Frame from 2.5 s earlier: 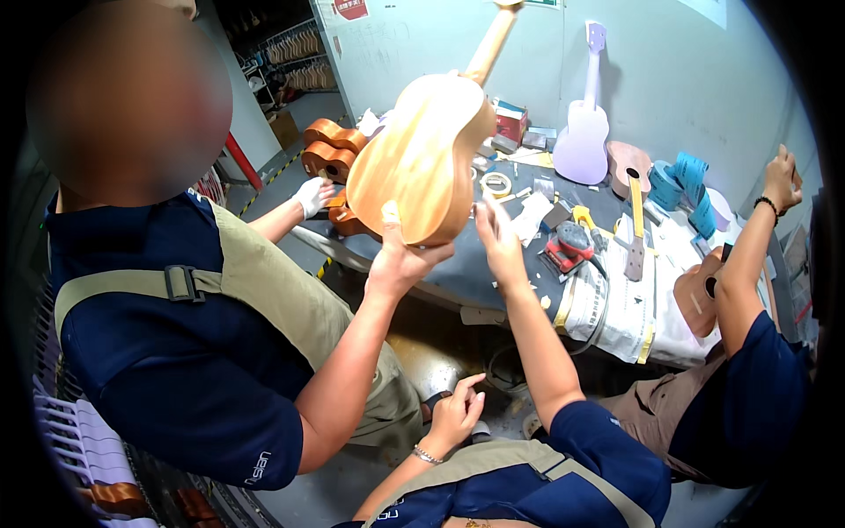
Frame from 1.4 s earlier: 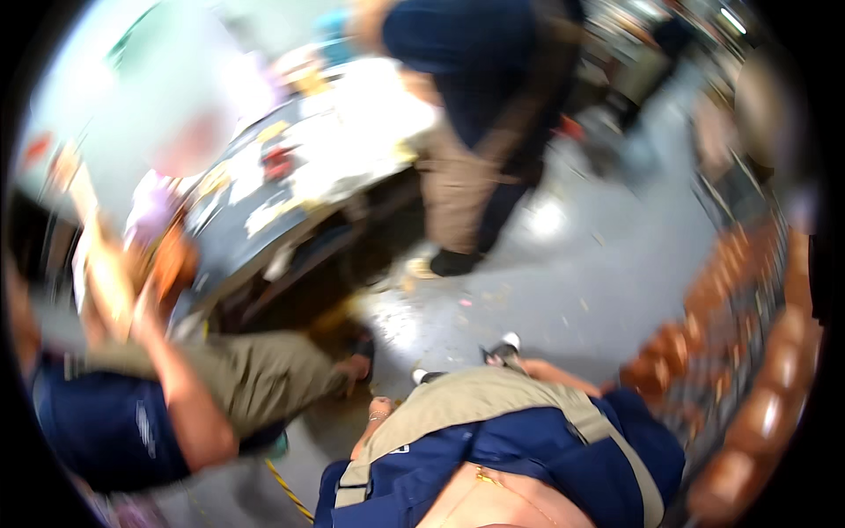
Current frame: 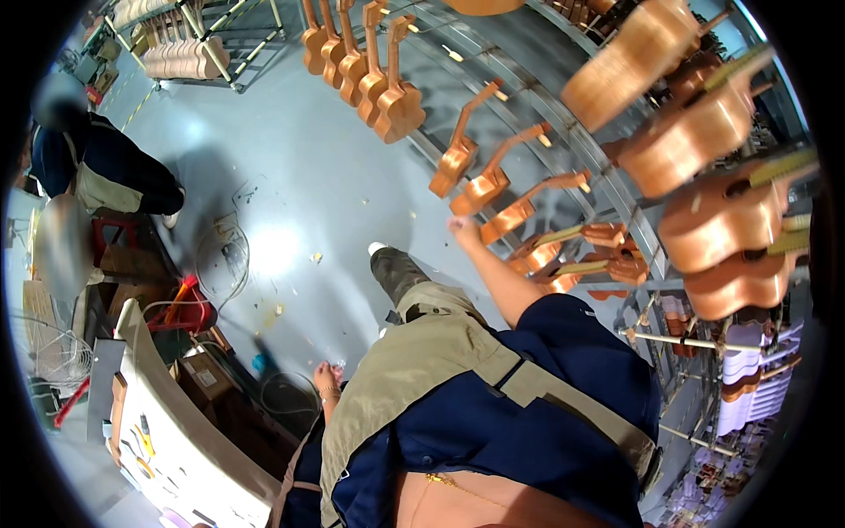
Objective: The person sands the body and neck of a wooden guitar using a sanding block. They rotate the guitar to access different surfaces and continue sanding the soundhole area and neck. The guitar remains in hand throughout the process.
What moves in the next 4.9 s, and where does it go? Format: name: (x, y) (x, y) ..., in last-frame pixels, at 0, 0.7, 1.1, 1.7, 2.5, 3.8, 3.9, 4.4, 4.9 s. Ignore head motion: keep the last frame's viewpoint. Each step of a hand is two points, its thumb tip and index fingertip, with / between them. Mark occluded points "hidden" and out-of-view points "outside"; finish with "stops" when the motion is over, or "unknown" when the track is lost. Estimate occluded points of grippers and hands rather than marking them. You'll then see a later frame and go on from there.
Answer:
wooden guitar with yellow-taped fretboard: hidden hidden (262, 251) (230, 441) (227, 466) (200, 449) (200, 445) (204, 458) (192, 485)
left hand: (322, 358)/(326, 358) (346, 317)/(345, 319) (340, 340)/(342, 342) (247, 394)/(248, 404) (299, 526)/(281, 510) (208, 456)/(226, 462) (207, 452)/(226, 460) (148, 473)/(157, 496) (137, 494)/(146, 510)
right hand: (445, 223)/(445, 220) (308, 175)/(305, 165) (273, 279)/(262, 278) (215, 437)/(209, 448) (178, 434)/(198, 438) (187, 465)/(199, 460) (186, 465)/(200, 458) (189, 417)/(208, 436) (191, 422)/(204, 432)

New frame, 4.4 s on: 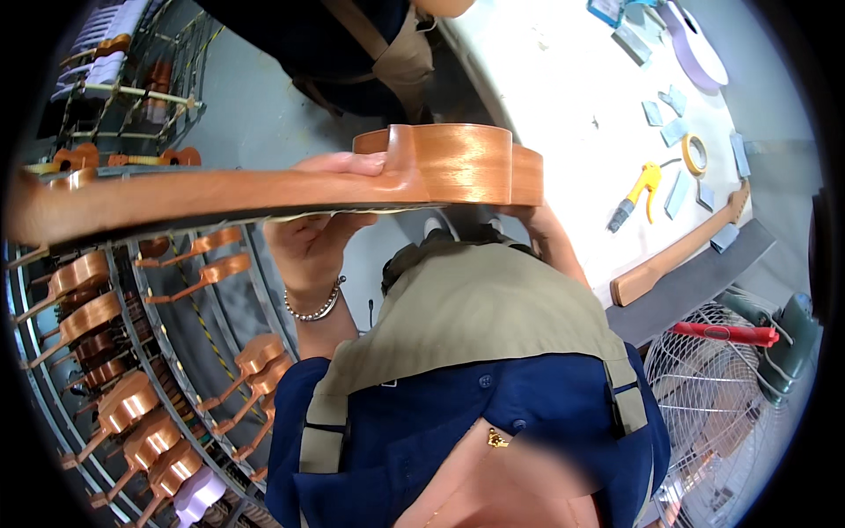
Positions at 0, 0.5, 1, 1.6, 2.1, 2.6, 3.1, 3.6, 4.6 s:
wooden guitar with yellow-taped fretboard: (389, 172) (486, 120) (532, 114) (527, 119) (663, 105) (676, 101) (717, 94) (700, 118) (718, 133)
light blue-grey sanding block: (706, 197) (706, 197) (706, 197) (706, 197) (706, 197) (706, 197) (705, 195) (702, 182) (675, 138)
left hand: (377, 208)/(348, 159) (533, 148)/(535, 95) (591, 157)/(604, 89) (627, 145)/(626, 90) (638, 42)/(626, 28) outside (722, 66)/(693, 39) (720, 17)/(713, 38) (748, 39)/(737, 59)
right hand: (498, 212)/(501, 173) (507, 203)/(513, 178) (526, 208)/(533, 189) (520, 190)/(532, 170) (673, 181)/(674, 180) (681, 164)/(687, 169) (703, 187)/(711, 208) (679, 166)/(701, 151) (624, 148)/(665, 112)

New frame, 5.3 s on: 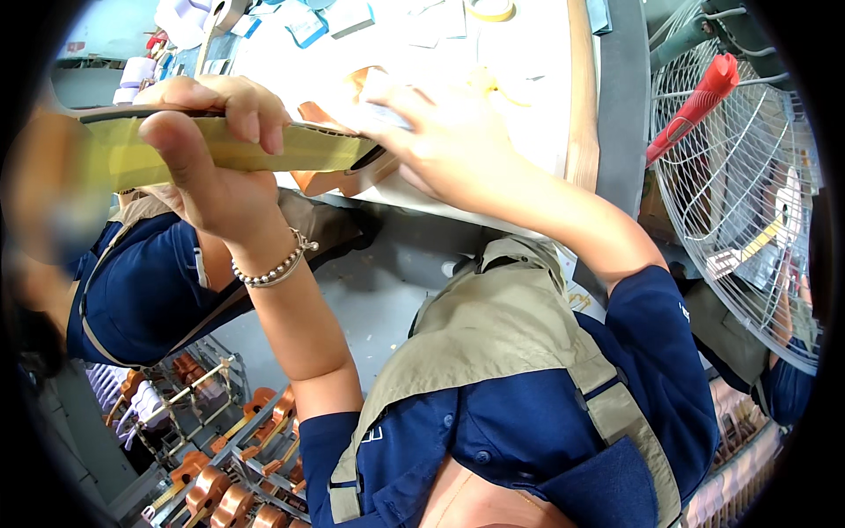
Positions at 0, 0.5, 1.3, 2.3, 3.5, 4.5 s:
wooden guitar with yellow-taped fretboard: (314, 143) (319, 144) (318, 155) (307, 166) (301, 165) (261, 148)
light blue-grey sanding block: (387, 103) (393, 104) (406, 130) (369, 108) (394, 126) (359, 103)
left hand: (140, 147)/(209, 93) (152, 135)/(214, 87) (150, 151)/(212, 101) (148, 190)/(203, 124) (136, 172)/(195, 120) (131, 140)/(187, 94)
right hand: (396, 162)/(377, 107) (393, 169)/(379, 112) (418, 169)/(399, 125) (373, 155)/(358, 115) (411, 157)/(386, 124) (362, 153)/(347, 105)

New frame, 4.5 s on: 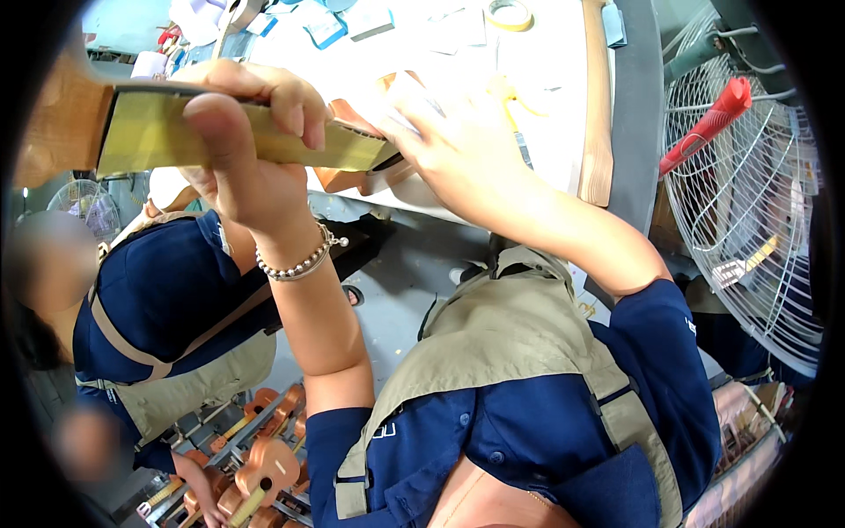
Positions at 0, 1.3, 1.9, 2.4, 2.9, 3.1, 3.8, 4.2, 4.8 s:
wooden guitar with yellow-taped fretboard: (337, 143) (321, 174) (298, 202) (294, 143) (269, 142) (259, 154) (273, 151) (263, 145) (283, 188)
light blue-grey sanding block: (412, 106) (532, 181) (434, 142) (381, 106) (362, 90) (369, 105) (377, 106) (356, 70) (369, 79)
left hand: (179, 118)/(249, 74) (109, 128)/(109, 93) (135, 141)/(149, 98) (164, 59)/(180, 30) (158, 61)/(176, 30) (154, 74)/(171, 48) (161, 63)/(174, 39) (165, 52)/(181, 24) (168, 56)/(182, 20)
right hand: (403, 155)/(394, 106) (534, 203)/(512, 160) (467, 173)/(416, 139) (424, 136)/(370, 111) (395, 121)/(347, 96) (404, 134)/(356, 111) (411, 130)/(377, 104) (384, 113)/(349, 86) (405, 129)/(386, 104)

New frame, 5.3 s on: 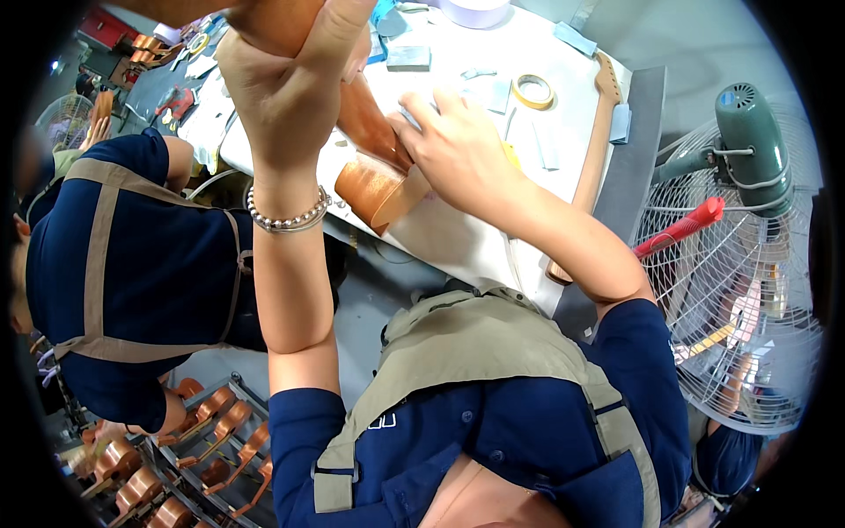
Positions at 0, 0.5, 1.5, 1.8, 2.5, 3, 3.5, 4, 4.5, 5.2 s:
wooden guitar with yellow-taped fretboard: (372, 143) (376, 149) (375, 135) (364, 131) (404, 130) (407, 119) (412, 118) (424, 119) (406, 118) (397, 108)
light blue-grey sanding block: (413, 119) (417, 119) (453, 109) (432, 131) (421, 95) (421, 97) (420, 100) (430, 74) (418, 153) (426, 125)
left hand: outside outside outside (318, 13)/outside (370, 1)/outside outside outside outside (304, 15)/(309, 15) outside
right hand: (432, 157)/(402, 111) (432, 161)/(411, 122) (460, 129)/(441, 82) (418, 136)/(421, 113) (401, 116)/(422, 97) (406, 118)/(421, 99) (403, 120)/(424, 99) (411, 90)/(433, 71) (415, 186)/(411, 135) (434, 160)/(409, 121)

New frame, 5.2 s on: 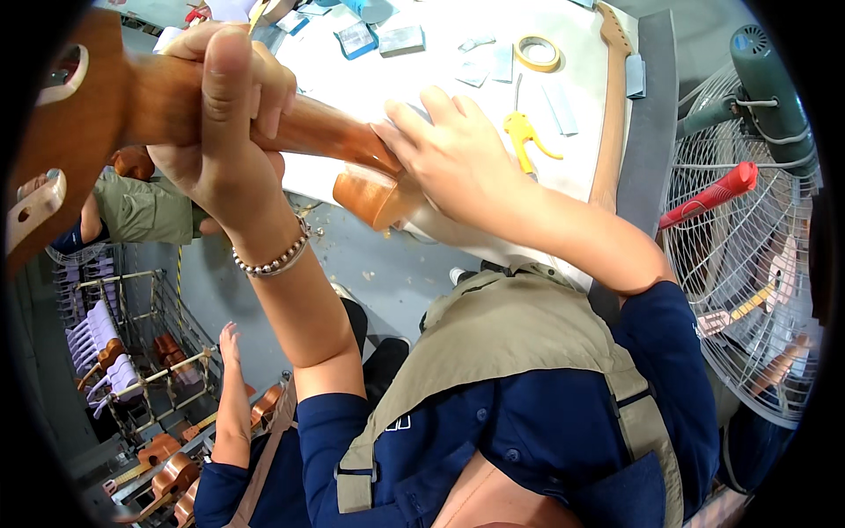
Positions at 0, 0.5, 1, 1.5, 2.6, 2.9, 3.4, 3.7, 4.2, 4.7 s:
wooden guitar with yellow-taped fretboard: (351, 148) (349, 152) (341, 146) (350, 147) (329, 154) (334, 153) (372, 135) (367, 140) (371, 148) (339, 186)
light blue-grey sanding block: (416, 121) (410, 116) (403, 122) (473, 165) (443, 190) (445, 195) (450, 179) (461, 182) (457, 169) (558, 118)
left hand: (223, 44)/(239, 25) (234, 36)/(251, 12) (225, 38)/(235, 11) (216, 31)/(230, 18) (154, 68)/(201, 36) outside/(250, 10) outside outside outside/(315, 2) (141, 208)/(157, 226)
right hand: (432, 158)/(395, 121) (430, 154)/(394, 118) (426, 172)/(397, 120) (497, 196)/(447, 151) (495, 218)/(421, 183) (484, 222)/(419, 182) (478, 212)/(432, 170) (487, 203)/(438, 161) (479, 185)/(434, 149) (571, 131)/(557, 124)

